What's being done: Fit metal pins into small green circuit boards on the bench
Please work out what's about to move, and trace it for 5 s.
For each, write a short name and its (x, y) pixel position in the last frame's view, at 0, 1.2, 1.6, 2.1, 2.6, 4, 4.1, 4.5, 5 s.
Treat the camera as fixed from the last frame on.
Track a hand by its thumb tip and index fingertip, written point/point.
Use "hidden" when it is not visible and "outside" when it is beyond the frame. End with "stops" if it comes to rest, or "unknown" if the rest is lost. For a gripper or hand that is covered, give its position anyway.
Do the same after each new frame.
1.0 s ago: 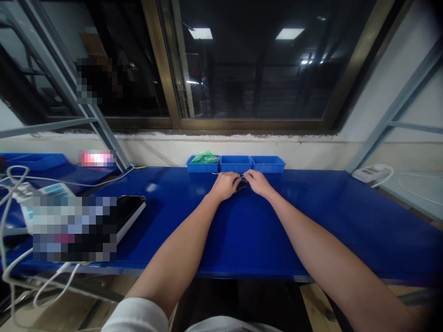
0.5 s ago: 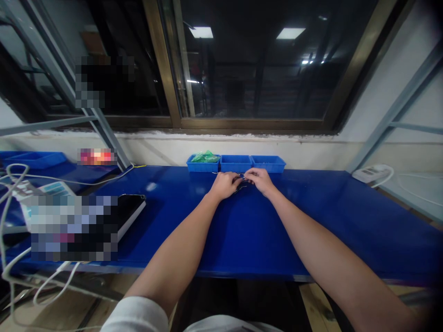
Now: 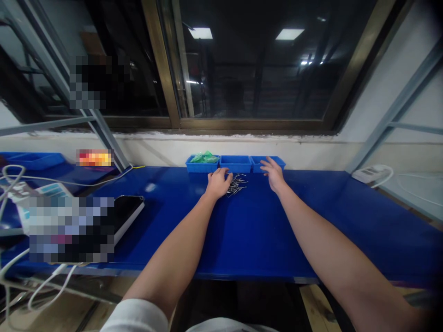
left hand: (231, 173)/(229, 170) (241, 190)/(234, 177) (241, 181)/(239, 175) (237, 177)/(236, 182) (230, 172)/(231, 172) (242, 189)/(232, 174) (241, 187)/(236, 174) (237, 180)/(238, 181) (233, 174)/(232, 176)
right hand: (261, 166)/(264, 156) (242, 182)/(241, 185) (242, 173)/(242, 179) (242, 171)/(241, 177) (264, 159)/(257, 162) (249, 180)/(247, 181) (247, 180)/(245, 181) (240, 180)/(239, 179) (246, 166)/(245, 175)

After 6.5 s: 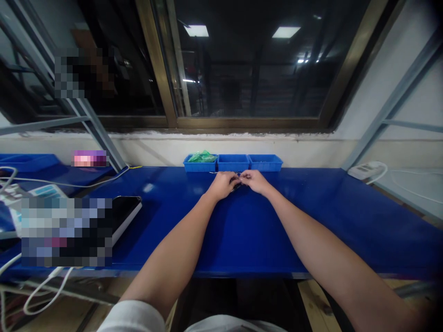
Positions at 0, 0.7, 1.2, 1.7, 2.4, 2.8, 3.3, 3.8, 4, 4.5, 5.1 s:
left hand: (239, 181)/(241, 181) (242, 172)/(240, 177) (234, 179)/(226, 170) (242, 189)/(231, 176) (238, 179)/(239, 180) (237, 178)/(238, 181) (234, 176)/(231, 171) (241, 191)/(231, 174) (242, 192)/(231, 175) (240, 183)/(233, 171) (236, 177)/(236, 181)
right hand: (239, 180)/(240, 180) (243, 178)/(242, 179) (240, 182)/(238, 177) (239, 183)/(239, 184) (240, 173)/(242, 183) (240, 172)/(240, 176) (261, 158)/(256, 161) (243, 178)/(242, 177) (241, 180)/(240, 180) (245, 173)/(244, 179) (239, 174)/(240, 177)

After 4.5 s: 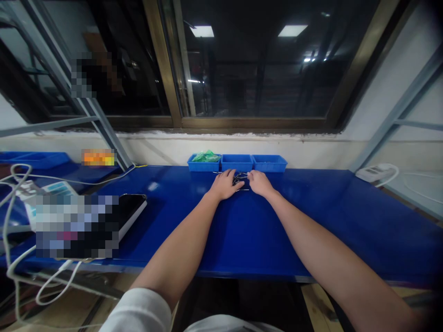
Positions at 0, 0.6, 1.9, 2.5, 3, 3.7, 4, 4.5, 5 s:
left hand: (243, 183)/(236, 171) (240, 177)/(240, 181) (244, 191)/(235, 176) (245, 193)/(236, 176) (241, 180)/(242, 180) (240, 180)/(241, 181) (236, 176)/(235, 172) (242, 192)/(232, 173) (243, 184)/(236, 172)
right hand: (248, 173)/(248, 179) (242, 174)/(244, 177) (241, 187)/(240, 185) (243, 187)/(243, 186) (244, 177)/(245, 181) (252, 167)/(249, 177) (268, 156)/(261, 163) (245, 182)/(246, 183) (249, 174)/(249, 180)

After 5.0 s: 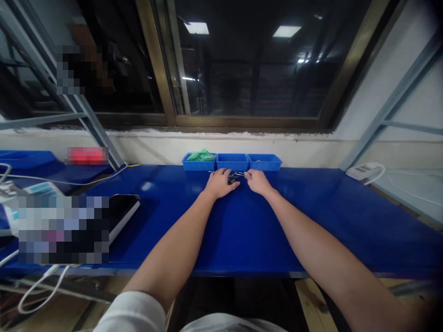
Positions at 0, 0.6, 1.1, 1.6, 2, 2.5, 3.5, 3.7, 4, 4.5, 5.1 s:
small metal pin: hidden hidden hidden hidden hidden (239, 174) (253, 165) hidden hidden hidden hidden
left hand: (239, 183)/(232, 171) (237, 178)/(236, 180) (230, 177)/(226, 170) (239, 189)/(229, 173) (239, 190)/(232, 175) (237, 179)/(237, 177) (235, 177)/(232, 170) (235, 178)/(230, 170) (238, 183)/(230, 173) (238, 192)/(232, 176) (235, 177)/(235, 179)
right hand: (245, 173)/(245, 179) (240, 173)/(241, 175) (258, 161)/(256, 157) (243, 179)/(240, 176) (235, 182)/(232, 181) (241, 170)/(242, 180) (255, 163)/(254, 161) (259, 163)/(263, 154) (244, 176)/(243, 174) (236, 185)/(235, 184) (241, 173)/(241, 181)

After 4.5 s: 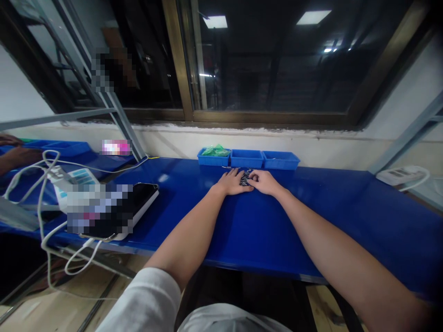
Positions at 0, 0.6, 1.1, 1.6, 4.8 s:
left hand: (251, 189)/(245, 172) (248, 173)/(248, 175) (249, 173)/(248, 177) (251, 176)/(248, 172) unknown
right hand: (249, 181)/(248, 180) (255, 170)/(255, 178) (251, 172)/(251, 173) (269, 162)/(270, 152) (281, 166)/(282, 164)

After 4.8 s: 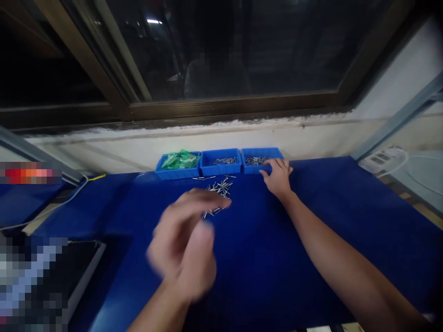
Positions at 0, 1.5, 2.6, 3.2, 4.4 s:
blue plastic bin of metal pins: (262, 160) (265, 164) (267, 165) stops
right hand: (264, 170)/(264, 167) (267, 170)/(267, 169) (272, 178)/(274, 179) (230, 147)/(230, 140) (264, 163)/(257, 156)

